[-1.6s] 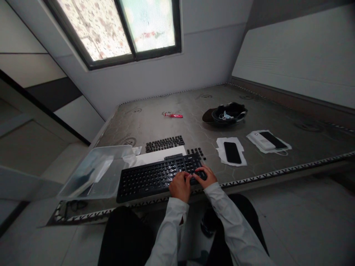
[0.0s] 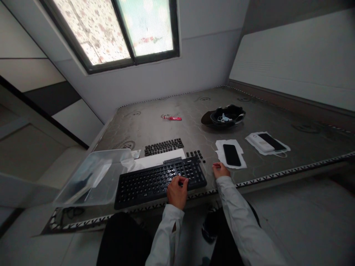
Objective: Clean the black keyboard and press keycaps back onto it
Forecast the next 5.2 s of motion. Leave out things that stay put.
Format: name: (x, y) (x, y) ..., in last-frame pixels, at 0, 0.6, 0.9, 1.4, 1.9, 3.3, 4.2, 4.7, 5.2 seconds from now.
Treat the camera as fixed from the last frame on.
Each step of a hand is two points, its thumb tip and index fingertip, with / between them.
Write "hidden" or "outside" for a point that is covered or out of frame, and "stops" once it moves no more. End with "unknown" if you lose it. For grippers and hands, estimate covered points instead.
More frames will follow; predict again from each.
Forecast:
black keycap: (204, 161) (204, 160) (204, 160) (201, 165) (192, 174) (191, 174) (191, 176) (192, 177) hidden
right hand: (213, 166)/(214, 165) (205, 163)/(205, 160) (206, 162)/(206, 161) (203, 166)/(203, 164) (194, 174)/(192, 174) (193, 174)/(193, 174) (194, 174)/(200, 171) (193, 175)/(201, 172) (196, 172)/(202, 171)

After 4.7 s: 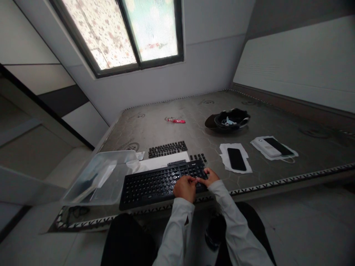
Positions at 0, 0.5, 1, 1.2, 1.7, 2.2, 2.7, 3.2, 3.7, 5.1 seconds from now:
black keycap: hidden hidden (205, 160) (205, 160) (205, 160) (205, 160) (205, 160) (207, 162) (195, 174) (195, 175)
right hand: (197, 177)/(206, 175) (201, 175)/(207, 174) (199, 177)/(203, 174) (209, 168)/(213, 171) (211, 166)/(209, 163) (208, 162)/(206, 158) (206, 162)/(206, 160) (207, 163)/(209, 161) (197, 177)/(196, 173) (197, 176)/(195, 175)

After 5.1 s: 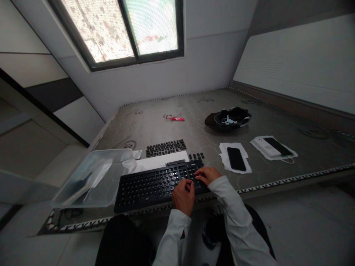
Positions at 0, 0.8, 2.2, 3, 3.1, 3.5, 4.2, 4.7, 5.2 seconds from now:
left hand: (191, 183)/(192, 185) (191, 183)/(192, 185) (194, 175)/(194, 175) (191, 174)/(192, 175) (191, 175)/(193, 175) (192, 175)/(193, 176) (183, 174)/(186, 166) (183, 177)/(191, 175) (186, 176)/(192, 177)
right hand: (197, 177)/(195, 176) (197, 178)/(195, 176) (197, 174)/(196, 173) (198, 172)/(197, 171) (197, 173)/(196, 172) (196, 175)/(195, 175) (216, 167)/(210, 161) (209, 159)/(206, 156) (206, 159)/(204, 156)

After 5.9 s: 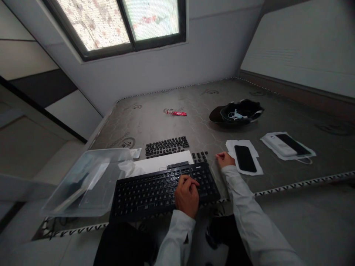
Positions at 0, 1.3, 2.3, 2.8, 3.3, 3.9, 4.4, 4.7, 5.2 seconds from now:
black keycap: (216, 155) (201, 178) stops
right hand: (216, 155)/(218, 155) (200, 175)/(198, 175) (199, 173)/(198, 174) (200, 179)/(197, 175) stops

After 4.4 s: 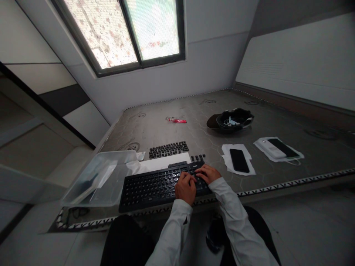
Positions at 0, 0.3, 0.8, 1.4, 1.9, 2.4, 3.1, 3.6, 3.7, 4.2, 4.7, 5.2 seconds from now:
left hand: (191, 180)/(195, 182) (191, 180)/(195, 182) (189, 179)/(194, 176) (194, 180)/(197, 174) (194, 180)/(197, 175) (194, 180)/(197, 175) (195, 180)/(197, 177) (191, 182)/(192, 171) (191, 182)/(192, 171) (192, 182)/(194, 173) stops
right hand: (197, 174)/(195, 173) (197, 175)/(196, 172) (197, 175)/(196, 172) (197, 173)/(196, 172) (197, 172)/(196, 172) (196, 172)/(196, 172) (196, 173)/(196, 173) (199, 171)/(200, 169) (199, 173)/(200, 172) (214, 162)/(217, 163) (211, 163)/(210, 160) (207, 156)/(206, 153)

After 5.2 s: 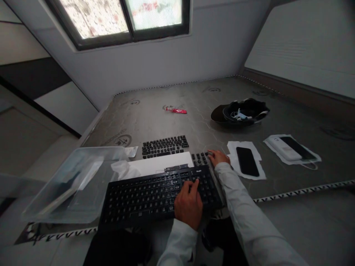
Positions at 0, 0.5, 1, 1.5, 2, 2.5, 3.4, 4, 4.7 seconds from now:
black keycap: (207, 154) (206, 155) (207, 155) (209, 155) (217, 156) (207, 169) (196, 174) stops
right hand: (210, 156)/(209, 151) (208, 155)/(207, 153) (208, 157)/(208, 155) (210, 155)/(211, 155) (218, 158)/(220, 159) (207, 169)/(207, 167) (198, 173)/(198, 172) stops

